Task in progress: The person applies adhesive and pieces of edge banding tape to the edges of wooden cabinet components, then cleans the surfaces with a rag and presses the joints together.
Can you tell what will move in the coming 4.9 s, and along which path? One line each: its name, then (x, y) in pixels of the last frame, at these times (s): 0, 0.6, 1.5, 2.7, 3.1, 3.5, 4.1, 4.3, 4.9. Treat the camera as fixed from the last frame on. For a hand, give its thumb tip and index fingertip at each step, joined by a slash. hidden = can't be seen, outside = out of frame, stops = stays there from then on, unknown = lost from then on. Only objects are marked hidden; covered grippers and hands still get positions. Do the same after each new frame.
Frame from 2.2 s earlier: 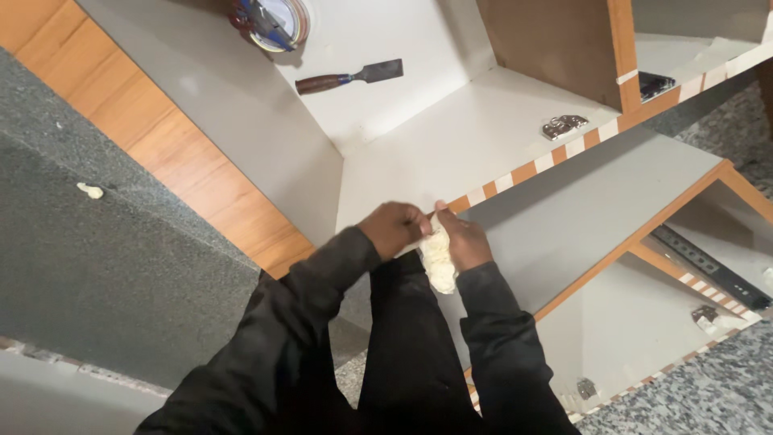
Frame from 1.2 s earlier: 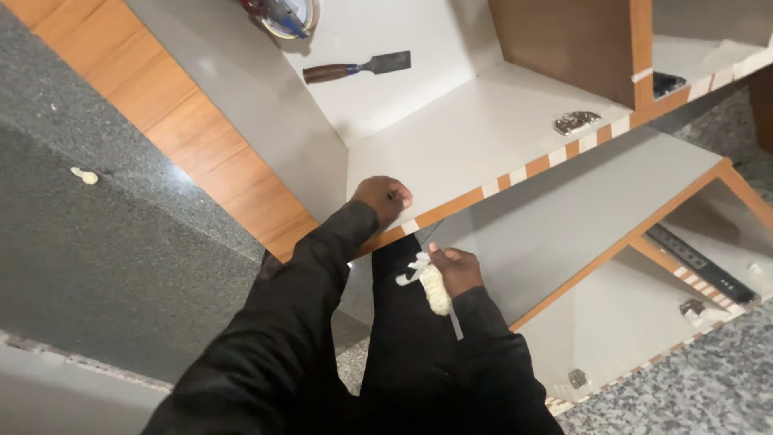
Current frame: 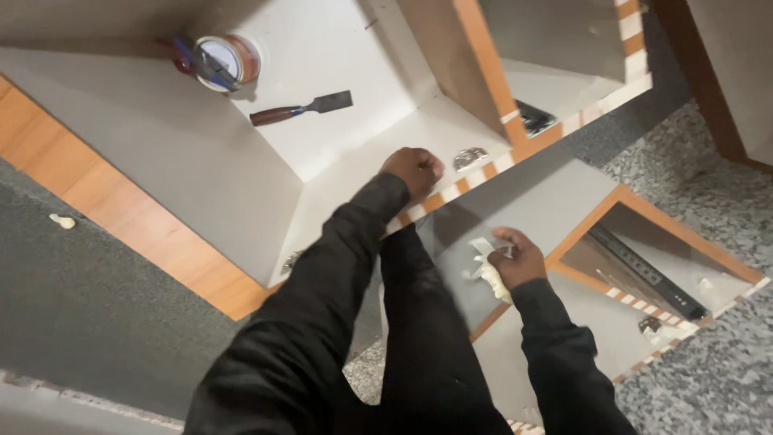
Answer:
large crumpled ball of masking tape: (494, 278) (453, 277) (458, 241) (488, 271) (454, 259) (453, 274) (443, 261) (458, 283) (487, 262)
left hand: (433, 172)/(435, 175) (429, 175)/(428, 177) (440, 197)/(438, 200) (404, 195)/(421, 171) (416, 195)/(427, 181) (415, 199)/(426, 171) (417, 227)/(422, 229) (407, 196)/(410, 193) (425, 192)/(424, 189)
right hand: (491, 254)/(492, 239) (452, 248)/(447, 246) (457, 187)/(445, 202) (482, 241)/(487, 243) (453, 232)/(450, 228) (448, 244)/(445, 242) (444, 215)/(431, 223) (450, 240)/(446, 246) (495, 233)/(492, 222)

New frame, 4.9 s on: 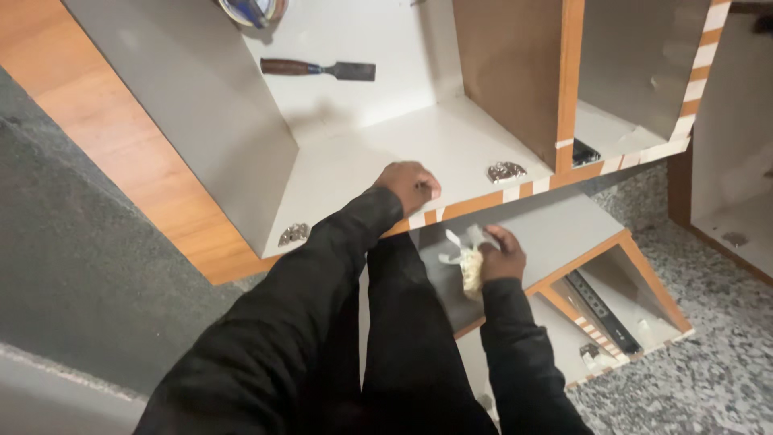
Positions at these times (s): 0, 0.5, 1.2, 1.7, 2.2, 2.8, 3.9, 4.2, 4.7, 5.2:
large crumpled ball of masking tape: (471, 271) (426, 274) (434, 281) (417, 268) (387, 270) (403, 236) (417, 204) (407, 176) (402, 179) (408, 182)
loose masking tape strips: hidden hidden hidden hidden hidden hidden (369, 70) (373, 36) (408, 85) (401, 85)
left hand: (437, 191)/(436, 188) (410, 235)/(410, 236) (409, 194)/(409, 190) (392, 228)/(391, 231) (393, 265)/(393, 255) (426, 165)/(440, 140) (369, 68)/(375, 69) (366, 56)/(379, 60) (426, 92)/(414, 117) (424, 101)/(409, 119)
right hand: (485, 245)/(484, 234) (437, 222)/(421, 234) (443, 249)/(434, 246) (432, 236)/(421, 229) (393, 240)/(389, 243) (427, 207)/(431, 186) (459, 171)/(443, 163) (435, 141)/(428, 134) (436, 149)/(428, 138) (445, 150)/(433, 149)

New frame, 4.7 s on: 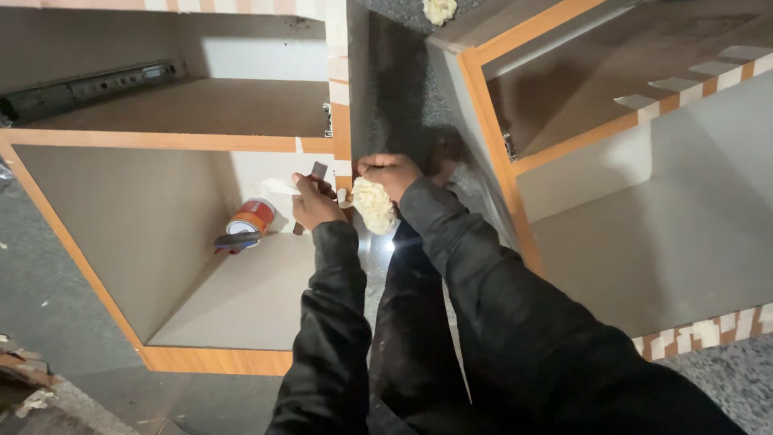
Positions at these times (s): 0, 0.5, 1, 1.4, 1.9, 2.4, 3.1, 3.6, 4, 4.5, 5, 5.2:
large crumpled ball of masking tape: (373, 205) (372, 206) (386, 205) (436, 205) (464, 211) (460, 183) (472, 167) (464, 160) (457, 152) (471, 165) (468, 179) (459, 177)
loose masking tape strips: (283, 187) (282, 192) (320, 174) (294, 174) (380, 109) (371, 131) (380, 164) hidden hidden hidden hidden hidden
left hand: (293, 174)/(318, 181) (303, 173)/(321, 183) (329, 173)/(332, 171) (309, 167)/(323, 162) (393, 110)/(396, 121) (386, 133)/(394, 132) (386, 170)/(394, 174) (427, 147)/(417, 127) (332, 157)/(338, 156) (321, 145)/(314, 139) (316, 143)/(313, 146) (317, 139)/(313, 134)
right hand: (360, 164)/(353, 162) (362, 158)/(359, 166) (372, 164)/(378, 167) (417, 171)/(429, 169) (441, 176)/(448, 176) (433, 151)/(443, 149) (434, 133)/(447, 138) (418, 139)/(400, 134) (445, 110)/(449, 90) (458, 127)/(453, 120) (455, 142)/(451, 137) (444, 139)/(441, 134)

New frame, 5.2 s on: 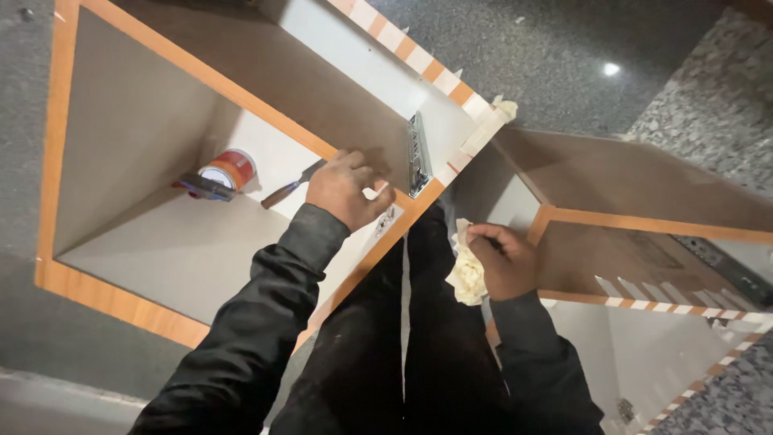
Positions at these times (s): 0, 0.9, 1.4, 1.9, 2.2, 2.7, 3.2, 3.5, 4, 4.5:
large crumpled ball of masking tape: (467, 273) (470, 257) (479, 236) (458, 234) (397, 199) (298, 57) (313, 56) (317, 41) stops
small wad of masking tape strips: hidden hidden hidden hidden hidden hidden hidden (400, 115) (449, 89) (398, 68)
left hand: (383, 186)/(382, 178) (404, 181)/(396, 181) (396, 195)/(383, 199) (388, 186)/(391, 186) (362, 197)/(359, 184) (313, 55)/(284, 27) (325, 55)/(302, 31) (328, 48)/(305, 26) stops
right hand: (472, 239)/(470, 232) (473, 220)/(471, 215) (515, 181)/(488, 197) (465, 189)/(479, 199) (436, 191)/(423, 164) (492, 74)/(483, 71) (438, 131)/(439, 121) (406, 97)/(412, 100) (429, 66)/(441, 72) (410, 27)/(409, 27)

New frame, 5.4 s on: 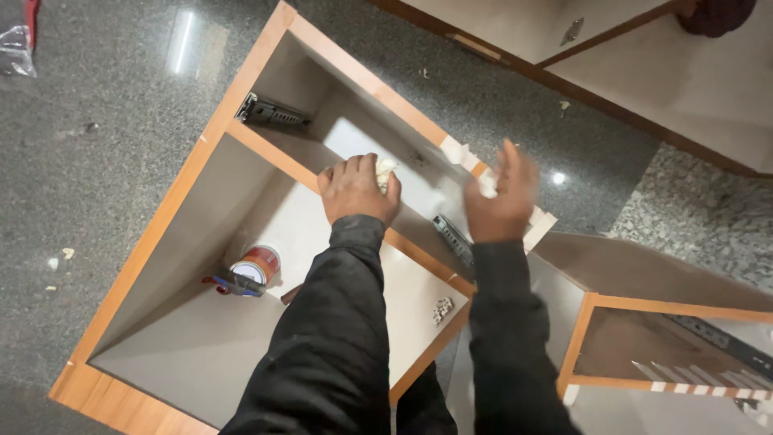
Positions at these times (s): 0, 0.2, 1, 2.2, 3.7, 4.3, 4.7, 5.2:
large crumpled ball of masking tape: (383, 174) (380, 176) (373, 186) (374, 188) (376, 188) (379, 174) (416, 320) (392, 333)
small wad of masking tape strips: (488, 184) (449, 153) (500, 144) (436, 214) (415, 241) (451, 308) (411, 233) (363, 142)
left hand: (391, 176)/(374, 158) (389, 178)/(371, 160) (379, 189)/(366, 168) (381, 193)/(366, 173) (383, 191)/(369, 173) (387, 176)/(374, 159) (427, 315)/(390, 293) (409, 335)/(370, 331)
right hand: (472, 180)/(488, 160) (444, 157)/(454, 149) (486, 147)/(485, 149) (433, 211)/(449, 217) (415, 244)/(420, 227) (479, 281)/(451, 289) (472, 350)/(426, 330) (375, 169)/(379, 152)

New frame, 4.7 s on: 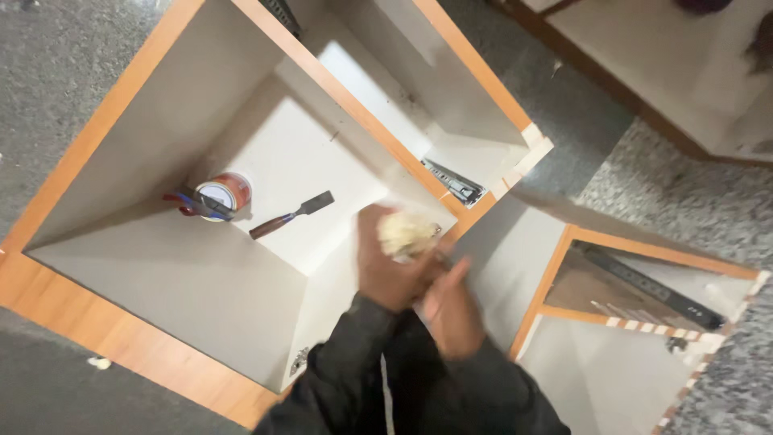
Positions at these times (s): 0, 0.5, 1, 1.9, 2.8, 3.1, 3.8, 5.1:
large crumpled ball of masking tape: (405, 233) (370, 264) (366, 263) (513, 270) (529, 218) (542, 202) (625, 177) (399, 131)
small wad of masking tape strips: (403, 157) (362, 54) (410, 67) hidden hidden hidden hidden hidden
left hand: (416, 229)/(381, 205) (386, 266)/(346, 262) (368, 266)/(347, 257) (474, 252)/(490, 262) (515, 182)/(506, 184) (558, 208)/(544, 218) (520, 130)/(515, 114) (413, 139)/(406, 123)
right hand: (457, 266)/(410, 253) (372, 86)/(378, 67) (424, 96)/(422, 89) (490, 282)/(509, 257) (525, 181)/(521, 199) (533, 191)/(533, 204) (623, 179)/(637, 158) (464, 186)/(457, 186)

